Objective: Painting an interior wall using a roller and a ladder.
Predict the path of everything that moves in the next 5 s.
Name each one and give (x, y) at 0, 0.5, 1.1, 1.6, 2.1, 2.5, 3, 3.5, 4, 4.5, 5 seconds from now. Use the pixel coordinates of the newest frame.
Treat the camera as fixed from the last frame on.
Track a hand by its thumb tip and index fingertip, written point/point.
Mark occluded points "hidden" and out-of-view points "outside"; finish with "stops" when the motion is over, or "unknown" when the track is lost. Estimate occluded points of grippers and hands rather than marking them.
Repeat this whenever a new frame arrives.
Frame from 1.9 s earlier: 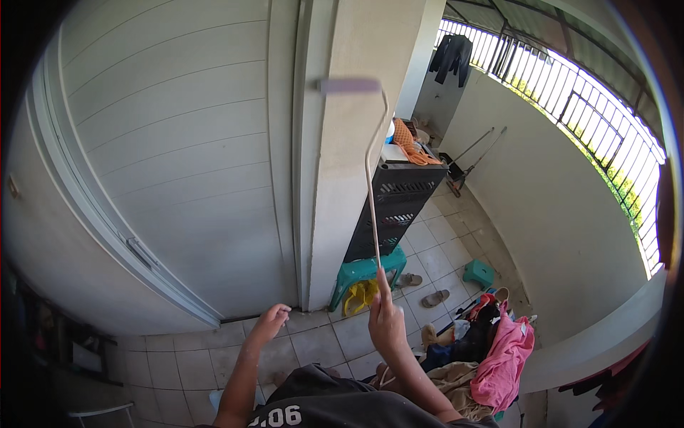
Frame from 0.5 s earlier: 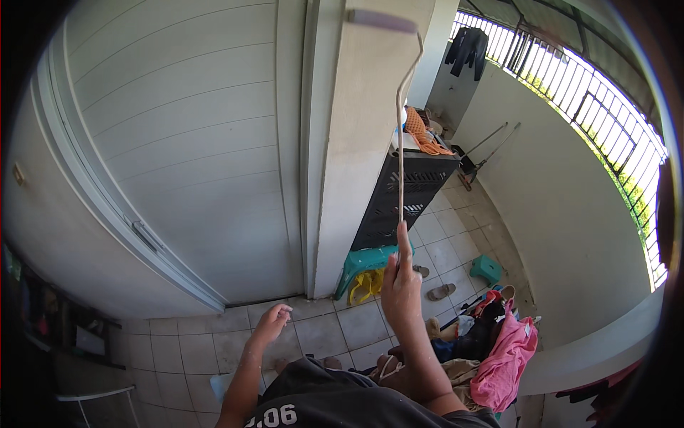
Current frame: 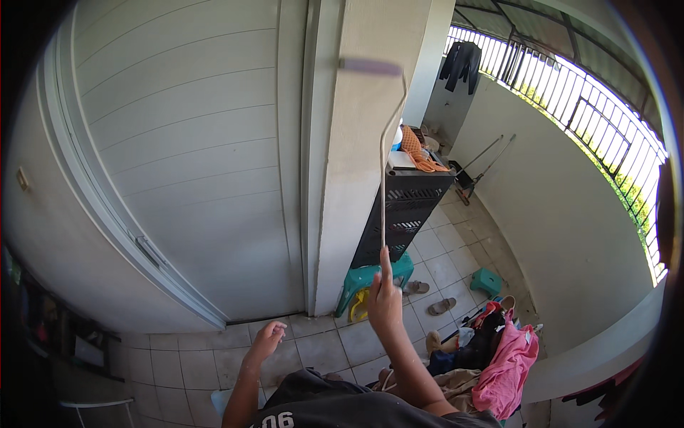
long-handled paint roller: (383, 166) (370, 253) (395, 217) (381, 249) (383, 245) (395, 211) (388, 219) (364, 272) (367, 249) (366, 225) (361, 259)
left hand: (282, 330)/(285, 327) (290, 333)/(293, 331) (285, 338)/(288, 336) (289, 338)/(292, 336) (311, 335)/(314, 334) (306, 337)/(309, 336) (302, 349)/(304, 349) (294, 351)/(296, 350) (308, 337)/(308, 334) (312, 325)/(313, 324) (295, 337)/(297, 337)
right hand: (377, 277)/(388, 250) (382, 352)/(388, 329) (398, 318)/(406, 295) (391, 342)/(397, 320) (393, 339)/(398, 317) (403, 313)/(409, 288) (398, 320)/(404, 296) (374, 353)/(379, 332) (371, 338)/(378, 317) (371, 322)/(378, 299) (371, 350)/(376, 328)

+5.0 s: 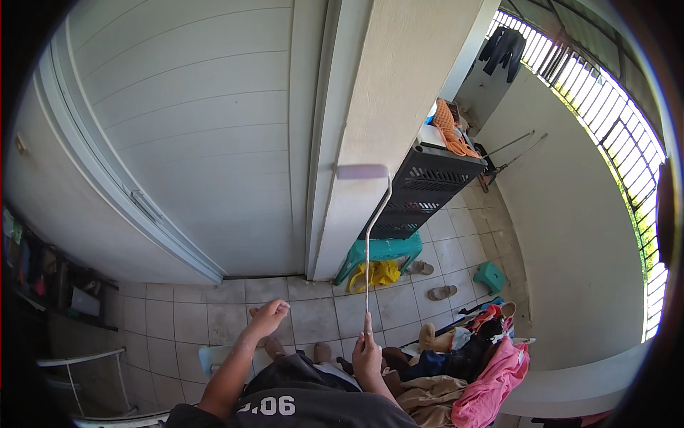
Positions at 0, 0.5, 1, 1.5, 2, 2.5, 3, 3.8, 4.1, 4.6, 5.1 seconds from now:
long-handled paint roller: (368, 238) (361, 175) (95, 291) (113, 416) (117, 380) (203, 379) (223, 344) (222, 351) (219, 349) (215, 349) (222, 358)
left hand: (285, 310)/(288, 309) (288, 307)/(291, 303) (138, 399)/(134, 393) outside outside (253, 383)/(249, 380) (247, 374)/(243, 373) (214, 378)/(212, 377) (219, 383)/(217, 382) (220, 385)/(219, 384) (229, 386)/(227, 385)
right hand: (361, 338)/(370, 316) (344, 298)/(354, 276) (194, 345)/(187, 334) (207, 398)/(207, 390) (231, 378)/(226, 374) (258, 355)/(255, 354) (255, 342)/(253, 340) (233, 350)/(233, 349) (230, 349)/(233, 347) (221, 343)/(222, 343) (228, 338)/(229, 343)

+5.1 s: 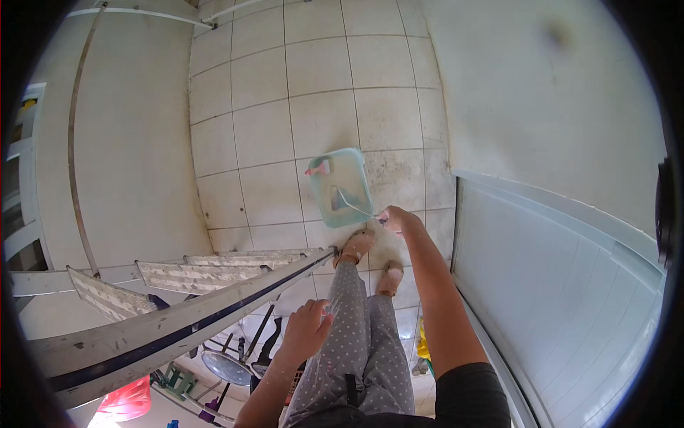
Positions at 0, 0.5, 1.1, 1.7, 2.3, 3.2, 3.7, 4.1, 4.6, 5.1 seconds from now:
long-handled paint roller: (353, 208) (342, 212) (383, 208) (387, 207) (391, 205) (396, 202) (430, 229) (436, 303) (432, 383) (449, 411)
light blue paint tray: (341, 188) (341, 188) (341, 188) (349, 189) (353, 189) (358, 189) (364, 191) stops
left hand: (329, 318)/(327, 306) (333, 321)/(330, 308) (319, 330)/(314, 315) (322, 340)/(317, 326) (320, 341)/(315, 327) (317, 336)/(312, 323) (306, 338)/(302, 325) (331, 321)/(330, 304) (421, 367)/(427, 352) (404, 411)/(410, 398)
right hand: (390, 227)/(379, 222) (379, 232)/(366, 224) (421, 229)/(411, 223) (418, 232)/(416, 229) (418, 236)/(417, 232) (423, 226)/(423, 225) (459, 282)/(460, 283) (418, 372)/(409, 378) (374, 405)/(363, 402) (389, 424)/(377, 418)

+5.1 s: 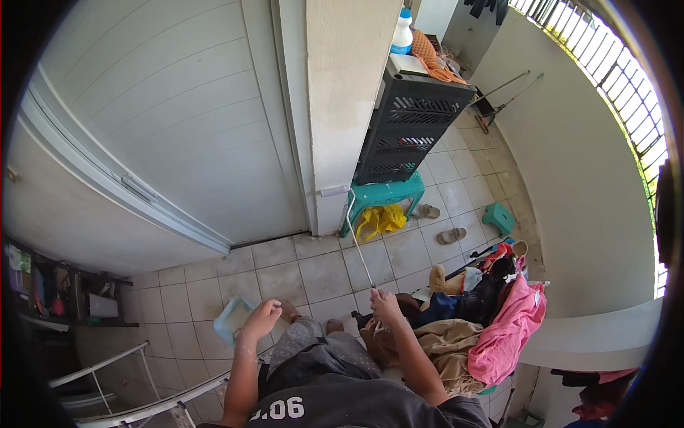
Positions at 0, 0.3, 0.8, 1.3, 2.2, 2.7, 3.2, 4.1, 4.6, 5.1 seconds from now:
long-handled paint roller: (349, 227) (355, 208) (372, 165) (345, 219) (344, 230) (359, 221) (353, 227) (364, 232) (365, 229) (364, 226)
left hand: (280, 310)/(278, 304) (272, 306)/(272, 300) (273, 297)/(274, 290) (275, 302)/(275, 296) (283, 300)/(282, 294) (276, 302)/(276, 298) (291, 298)/(292, 292) (284, 299)/(285, 294) (247, 317)/(249, 314) (259, 293)/(260, 289)
right hand: (372, 289)/(372, 301) (383, 300)/(380, 315) (393, 291)/(391, 307) (370, 298)/(372, 309) (365, 294)/(367, 308) (382, 293)/(383, 306) (370, 285)/(373, 295) (385, 295)/(384, 309) (383, 277)/(385, 293) (385, 282)/(385, 296)

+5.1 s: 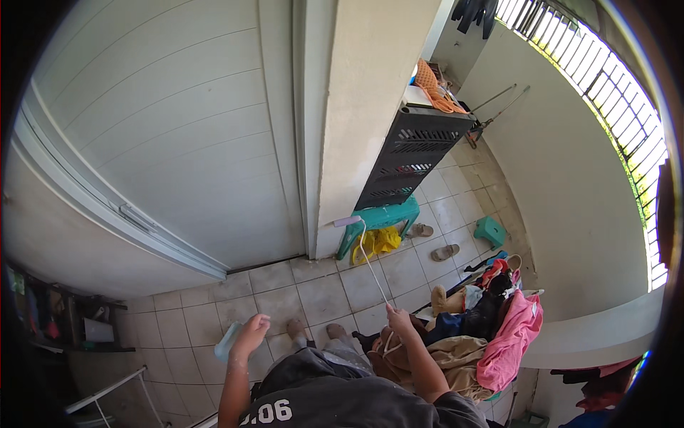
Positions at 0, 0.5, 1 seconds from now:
left hand: (266, 324)/(266, 320) (287, 323)/(288, 318) (304, 314)/(305, 309)

